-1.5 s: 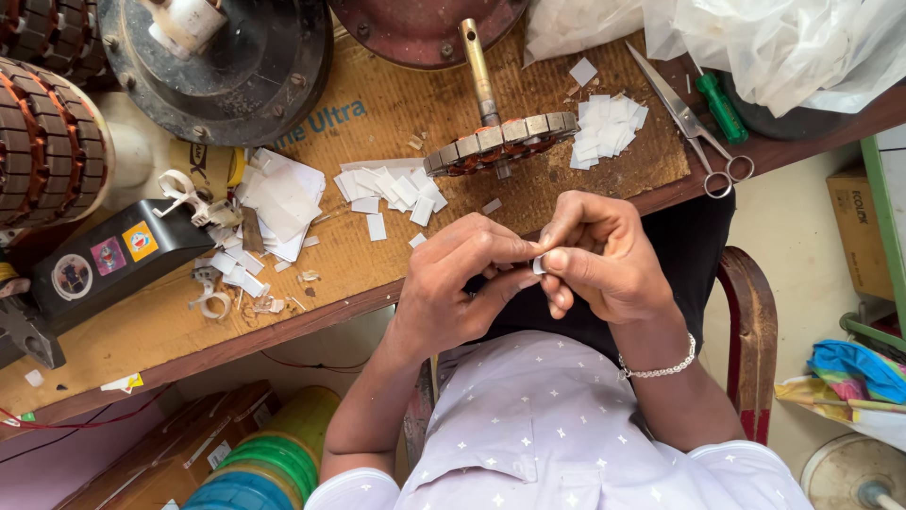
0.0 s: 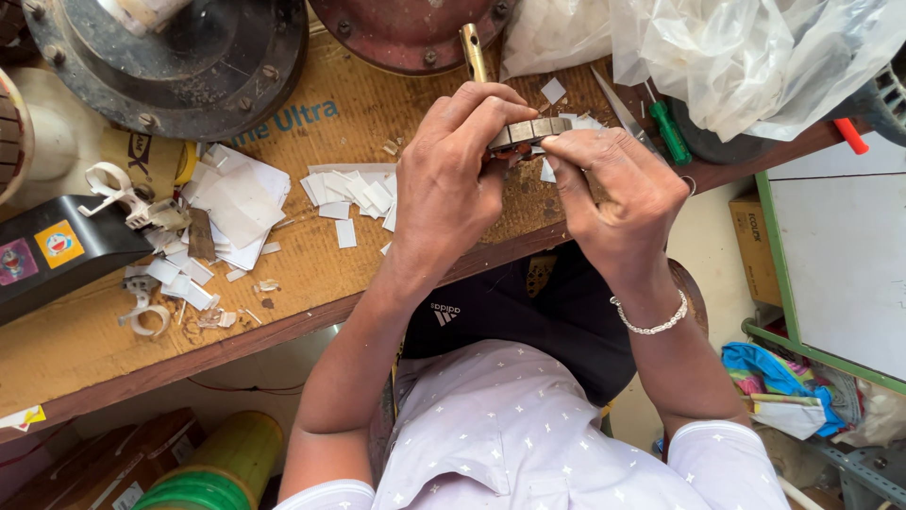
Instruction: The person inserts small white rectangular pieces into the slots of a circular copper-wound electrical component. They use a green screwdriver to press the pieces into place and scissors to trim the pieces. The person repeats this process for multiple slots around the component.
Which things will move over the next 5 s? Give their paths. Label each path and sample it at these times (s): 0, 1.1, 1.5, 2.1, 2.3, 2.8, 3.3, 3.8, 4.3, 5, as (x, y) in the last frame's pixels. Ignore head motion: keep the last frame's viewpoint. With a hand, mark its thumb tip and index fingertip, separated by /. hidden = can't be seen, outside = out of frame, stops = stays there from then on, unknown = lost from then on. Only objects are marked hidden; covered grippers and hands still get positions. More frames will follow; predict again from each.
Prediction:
copper-wound stator disc with metal shaft: (515, 137) (505, 139) (511, 143) (512, 139) (511, 137) (501, 139) (498, 202) (506, 198) (501, 188) (504, 145)
small white rectangular piece: (538, 150) (519, 151) (524, 154) hidden hidden hidden hidden hidden hidden hidden
left hand: (500, 153)/(522, 115) (493, 168)/(509, 117) (507, 170)/(512, 118) (513, 164)/(503, 110) (509, 165)/(499, 111) (495, 170)/(499, 116) (509, 234)/(491, 163) (506, 221)/(498, 184) (517, 216)/(499, 184) (520, 164)/(508, 114)
right hand: (551, 152)/(554, 139) (536, 160)/(541, 147) (553, 172)/(538, 152) (552, 166)/(529, 150) (550, 169)/(524, 151) (532, 167)/(515, 155) (512, 214)/(522, 166) (516, 221)/(529, 181) (518, 215)/(528, 178) (540, 148)/(547, 137)

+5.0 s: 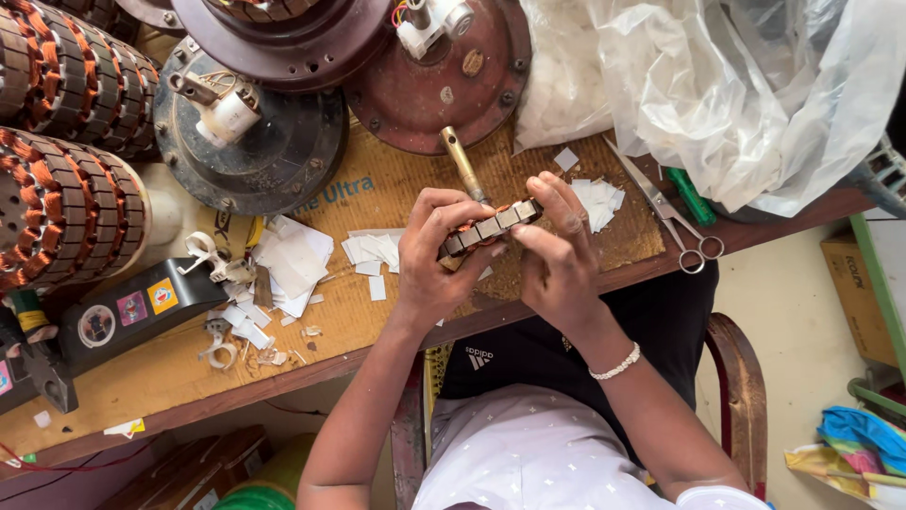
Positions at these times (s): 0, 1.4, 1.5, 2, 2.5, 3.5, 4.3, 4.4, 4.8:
copper-wound stator disc with metal shaft: (490, 228) (512, 228) (504, 230) (489, 233) stops
green screwdriver: (685, 191) (680, 187) (678, 185) (721, 293) (615, 239) (567, 238) (550, 219) (551, 219) (541, 235)
left hand: (503, 245)/(483, 207) (509, 235)/(513, 197) (499, 242)/(505, 188) (490, 253)/(476, 200) (496, 244)/(493, 201) (497, 239)/(501, 200) stops
right hand: (524, 229)/(521, 224) (696, 217)/(730, 206) (685, 211)/(728, 190) (711, 310)/(742, 292) (595, 258)/(699, 189) (535, 246)/(594, 214) (521, 232)/(570, 180) (518, 233)/(566, 178) (512, 256)/(539, 212)

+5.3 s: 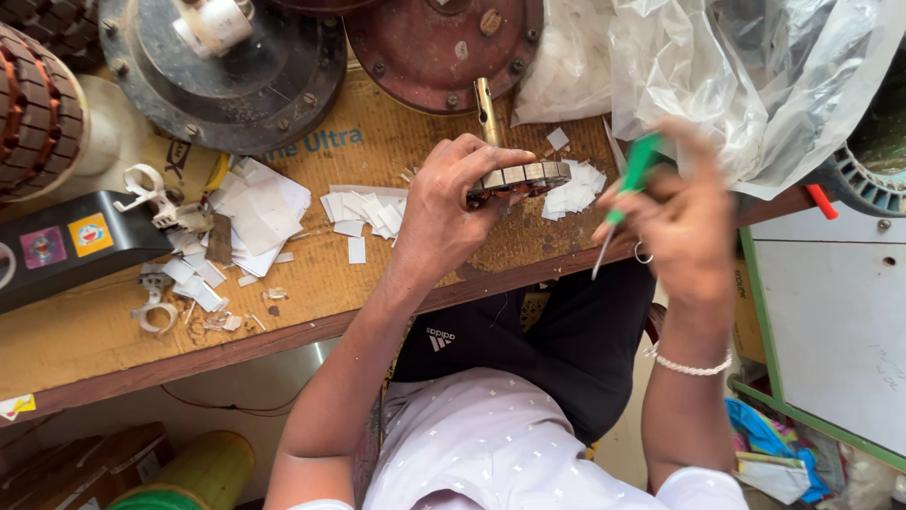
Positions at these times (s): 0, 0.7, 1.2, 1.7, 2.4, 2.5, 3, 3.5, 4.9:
green screwdriver: (624, 195) (533, 178) stops
metal scissors: (621, 167) (621, 167) (621, 167) (621, 167) (621, 167) (621, 167) (636, 192) (637, 208) (545, 326)
small white rectangular piece: hidden hidden hidden hidden (597, 242) (597, 242) (587, 246) (571, 255) (559, 281)
left hand: (517, 200)/(528, 156) (515, 198)/(526, 144) (516, 192)/(534, 154) (506, 200)/(477, 137) (471, 299)/(478, 290) (496, 305)/(507, 295) (560, 284)/(574, 243) (554, 283)/(567, 262) (548, 274)/(549, 269)
right hand: (615, 188)/(659, 113) (544, 198)/(526, 183) (529, 173)/(533, 188) (673, 256)/(664, 247) (599, 266)/(605, 237) (608, 270)/(618, 241) (652, 251)/(676, 229) (651, 262)/(679, 218) (548, 393)/(521, 343)

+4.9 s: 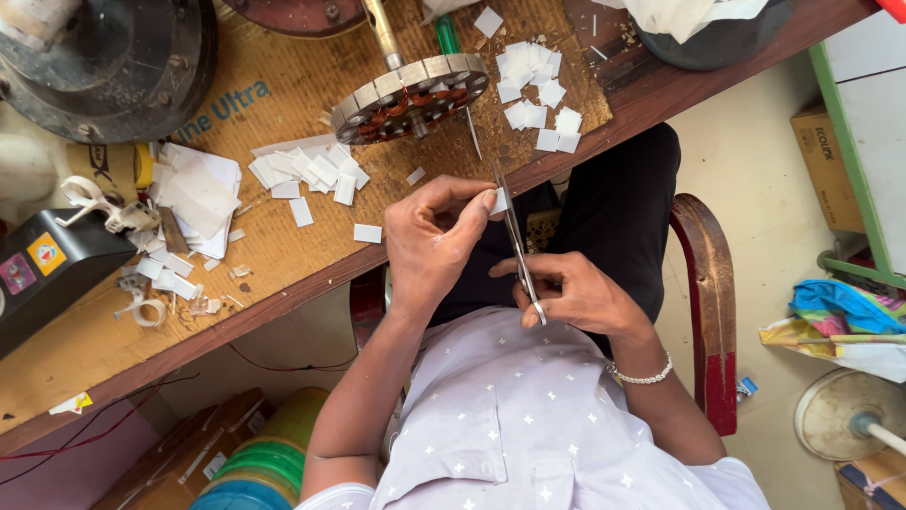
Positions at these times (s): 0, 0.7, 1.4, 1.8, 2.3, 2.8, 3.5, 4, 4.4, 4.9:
metal scissors: (520, 255) (546, 233) (633, 44) stops
small white rectangular piece: (497, 201) (482, 193) (471, 224) (466, 218) (456, 233) (456, 218) (482, 219) (487, 228) (475, 237) (463, 229)
left hand: (486, 196)/(490, 189) (474, 187)/(480, 178) (461, 229)/(466, 217) (460, 222)/(457, 212) (453, 233)/(463, 222) (446, 231)/(435, 227) (466, 231)/(461, 220) (480, 242)/(473, 226) (472, 240)/(475, 233) (457, 236)/(442, 230)
right hand: (519, 328)/(498, 277) (533, 290)/(528, 264) (647, 98)/(661, 64) (478, 218)/(483, 199) (460, 228)/(465, 227) (465, 212)/(477, 201) (493, 206)/(509, 193) (498, 217)/(505, 217) (483, 226)/(490, 229) (476, 220)/(474, 203)

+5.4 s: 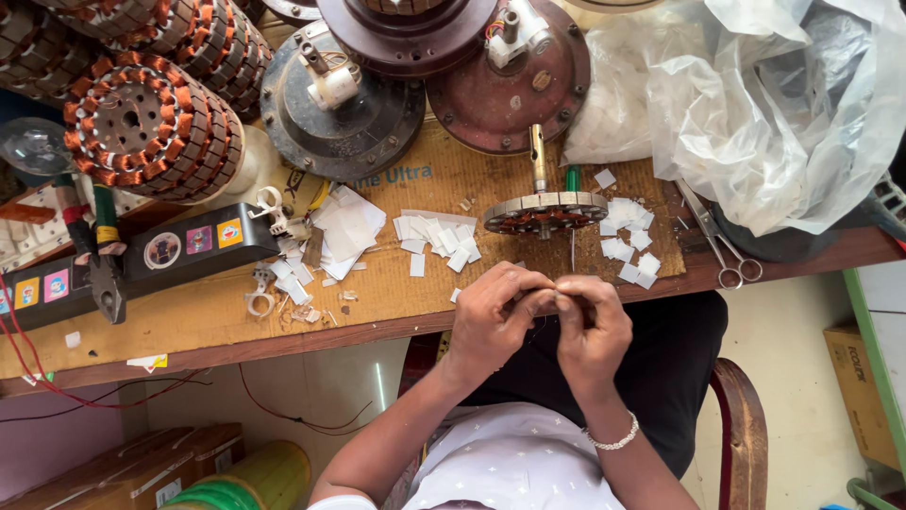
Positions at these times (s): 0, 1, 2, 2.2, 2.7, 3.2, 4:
small white rectangular piece: (553, 289) (566, 314) (561, 211) (557, 211) (547, 214) (556, 206) (549, 205)
left hand: (545, 294)/(544, 285) (564, 325)/(565, 314) (548, 214)/(563, 178) (549, 213)/(559, 178) (541, 217)/(551, 180) (540, 220)/(547, 182) (547, 225)/(546, 190)
right hand: (559, 292)/(564, 286) (569, 315)/(566, 313) (579, 212)/(569, 200) (572, 207)/(564, 199) (562, 215)/(564, 212) (558, 207)/(568, 197) (576, 228)/(556, 199)

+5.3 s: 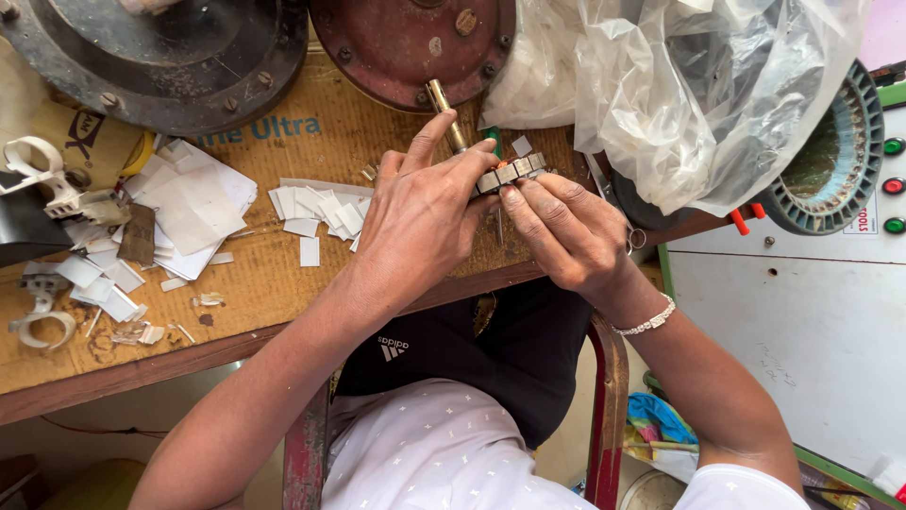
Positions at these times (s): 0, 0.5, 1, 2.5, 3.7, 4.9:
copper-wound stator disc with metal shaft: (495, 177) (489, 206) (488, 224) (491, 223) (488, 169) (491, 183)
left hand: (488, 203)/(486, 152) (477, 234)/(491, 183) (495, 245)/(477, 200) (487, 250)/(485, 226) (488, 185)/(498, 146) (483, 194)/(469, 165)
right hand: (521, 200)/(509, 184) (502, 223)/(533, 180) (499, 242)/(512, 198) (506, 252)/(513, 221) (508, 184)/(513, 175) (497, 187)/(523, 147)

